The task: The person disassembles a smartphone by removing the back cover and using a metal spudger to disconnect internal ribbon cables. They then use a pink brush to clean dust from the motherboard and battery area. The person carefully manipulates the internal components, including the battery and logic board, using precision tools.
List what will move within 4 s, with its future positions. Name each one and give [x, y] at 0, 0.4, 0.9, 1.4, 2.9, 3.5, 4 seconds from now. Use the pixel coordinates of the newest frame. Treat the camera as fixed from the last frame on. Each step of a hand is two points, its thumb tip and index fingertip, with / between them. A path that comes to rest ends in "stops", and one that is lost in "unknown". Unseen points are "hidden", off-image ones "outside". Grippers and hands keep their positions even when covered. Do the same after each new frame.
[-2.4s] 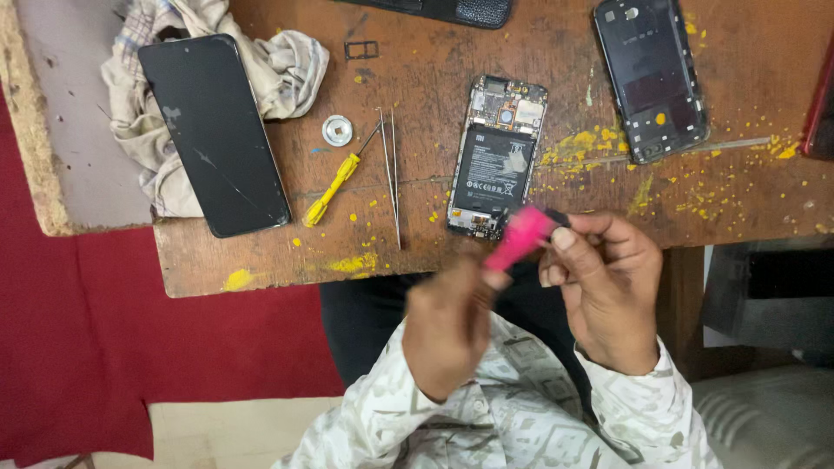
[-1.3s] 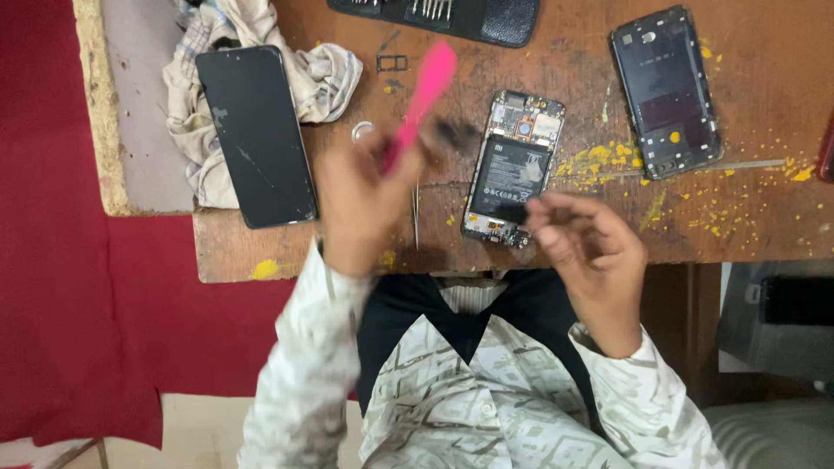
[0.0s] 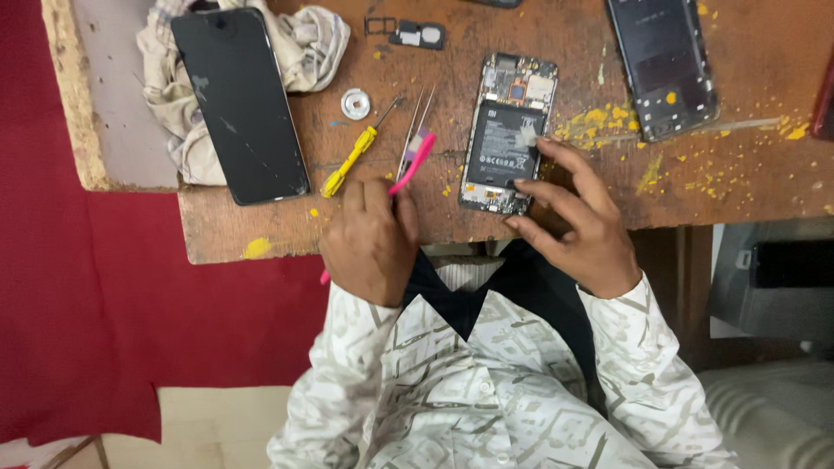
pink toothbrush: [386, 199] [366, 186] [400, 252] [369, 324] [311, 123] stops
metal tweezers: [409, 147] [409, 147] [409, 147] [409, 147] [416, 182] [384, 253] [464, 259]
left hand: [400, 191]/[385, 199] [380, 185]/[363, 161] [405, 258]/[393, 224] [358, 302]/[373, 284] [399, 247]/[413, 210] [392, 257]/[381, 247] [465, 269]/[463, 251]
right hand: [512, 224]/[521, 183] [525, 220]/[542, 189] [522, 221]/[537, 197] [520, 221]/[534, 193] [506, 225]/[521, 187] stops

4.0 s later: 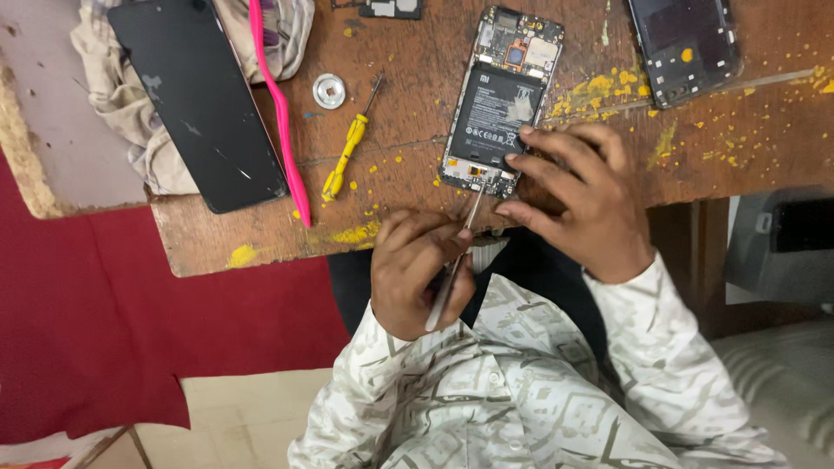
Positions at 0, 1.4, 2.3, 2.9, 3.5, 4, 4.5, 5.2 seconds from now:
metal tweezers: [457, 255] [457, 247] [458, 248] [459, 245] [468, 240] [470, 240] [463, 243] [460, 244]
left hand: [463, 258]/[459, 240] [475, 236]/[462, 231] [471, 239]/[465, 229] [469, 239]/[465, 230] [477, 239]/[467, 228] [472, 233]/[460, 236] [480, 230]/[466, 229] [481, 229]/[469, 224]

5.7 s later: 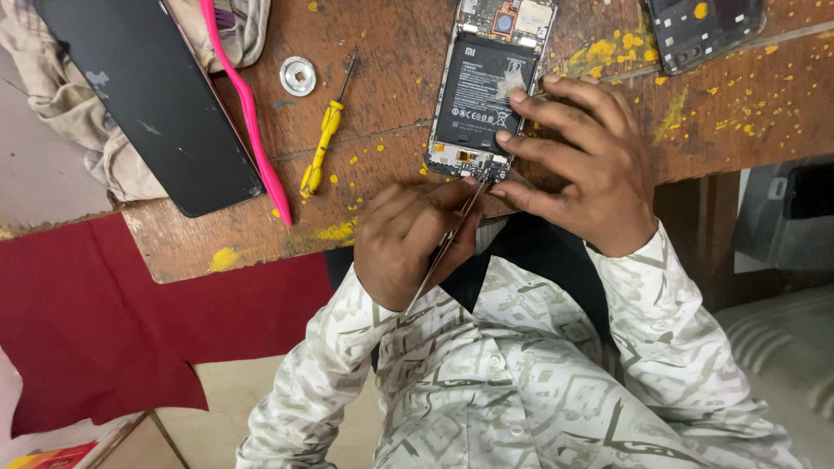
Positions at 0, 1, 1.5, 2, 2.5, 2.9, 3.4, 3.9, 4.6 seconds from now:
metal tweezers: [444, 248] [454, 250] [441, 220] [402, 191] [402, 178] [401, 165] [401, 157] stops
left hand: [473, 212]/[455, 218] [478, 215]/[462, 219] [481, 194]/[461, 184] [442, 182]/[435, 174] [447, 174]/[438, 166] [447, 164]/[437, 155] [450, 157]/[439, 150] stops

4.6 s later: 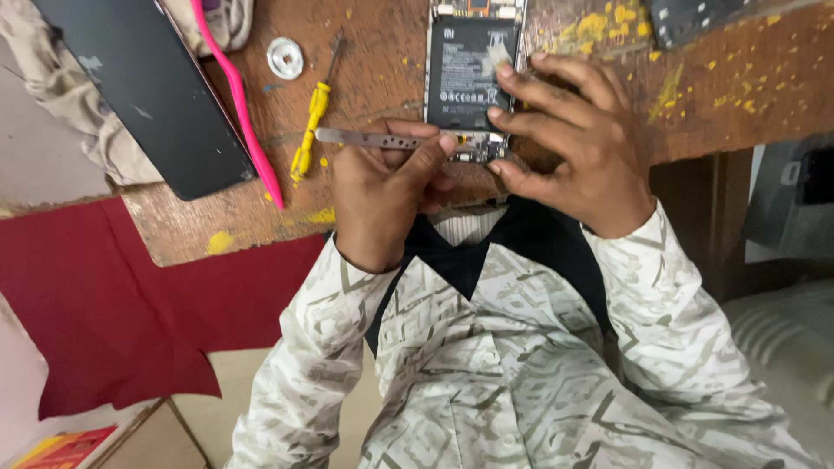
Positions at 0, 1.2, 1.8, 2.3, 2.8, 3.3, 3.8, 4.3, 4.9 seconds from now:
metal tweezers: [394, 142] [345, 196] [334, 188] [326, 192] [326, 189] [322, 192] [323, 191] [348, 222] [432, 225]
left hand: [447, 140]/[434, 135] [385, 189]/[365, 168] [374, 189]/[357, 167] [365, 188]/[352, 163] [362, 184]/[352, 164] [357, 183]/[350, 162] [357, 183]/[352, 162] [400, 211]/[381, 189] [471, 220]/[435, 193]
right hand: [495, 165]/[499, 119] [513, 163]/[506, 143] [521, 169]/[514, 153] [521, 153]/[522, 132] [544, 151]/[515, 135] [538, 158]/[509, 140] [535, 163]/[510, 145] [538, 146]/[550, 132] [491, 172]/[517, 115]

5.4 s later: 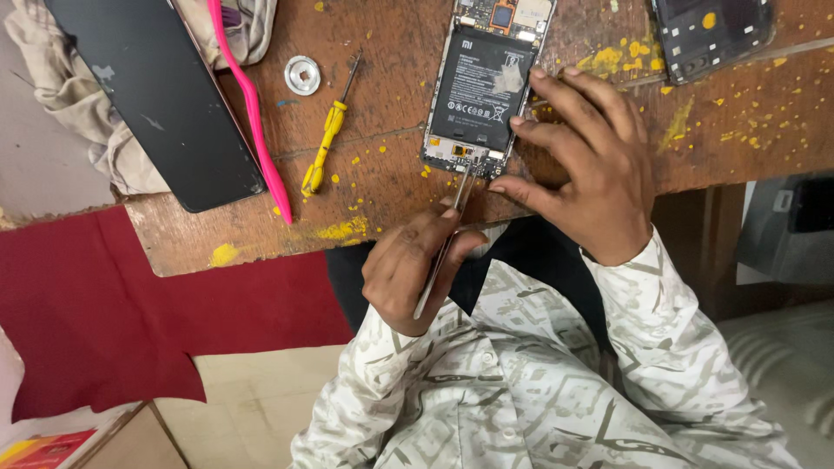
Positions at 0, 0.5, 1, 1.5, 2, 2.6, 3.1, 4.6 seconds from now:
metal tweezers: [446, 242] [444, 241] [446, 238] [456, 237] [437, 242] [439, 239] [442, 227] [416, 255]
left hand: [477, 236]/[450, 214] [481, 237]/[451, 211] [479, 228]/[450, 207] [496, 235]/[467, 211] [474, 240]/[446, 215] [477, 231]/[449, 208] [477, 219]/[450, 197] [452, 251]/[424, 231]
right hand: [495, 187]/[524, 129] [494, 189]/[521, 130] [494, 190]/[522, 131] [494, 187]/[514, 129] [497, 188]/[513, 140] [500, 187]/[505, 166] [500, 189]/[497, 163] [488, 185]/[514, 104]

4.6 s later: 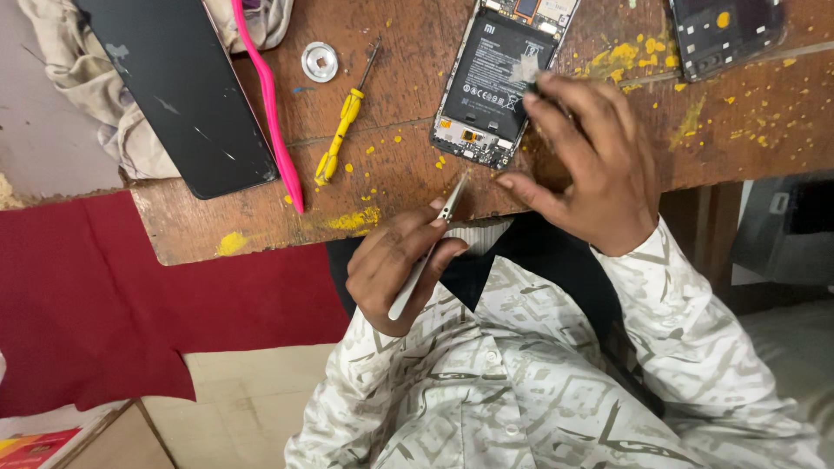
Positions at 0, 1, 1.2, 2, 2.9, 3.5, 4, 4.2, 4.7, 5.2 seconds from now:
metal tweezers: [430, 245] [439, 233] [440, 231] [442, 230] [457, 229] [458, 228] [457, 231] [458, 231] [456, 237] [458, 230]
left hand: [466, 242]/[439, 221] [472, 238]/[448, 211] [471, 237]/[447, 210] [470, 236]/[449, 210] [457, 223]/[468, 192] [456, 225]/[466, 194] [460, 219]/[469, 193] [463, 221]/[470, 196] [464, 222]/[474, 196] [447, 240]/[460, 212]
right hand: [499, 179]/[530, 98] [504, 171]/[532, 92] [504, 171]/[534, 95] [505, 170]/[535, 97] [506, 169]/[533, 97] [510, 171]/[529, 94] [508, 170]/[528, 95] [510, 170]/[528, 96] [516, 163]/[525, 100] [503, 169]/[533, 91]

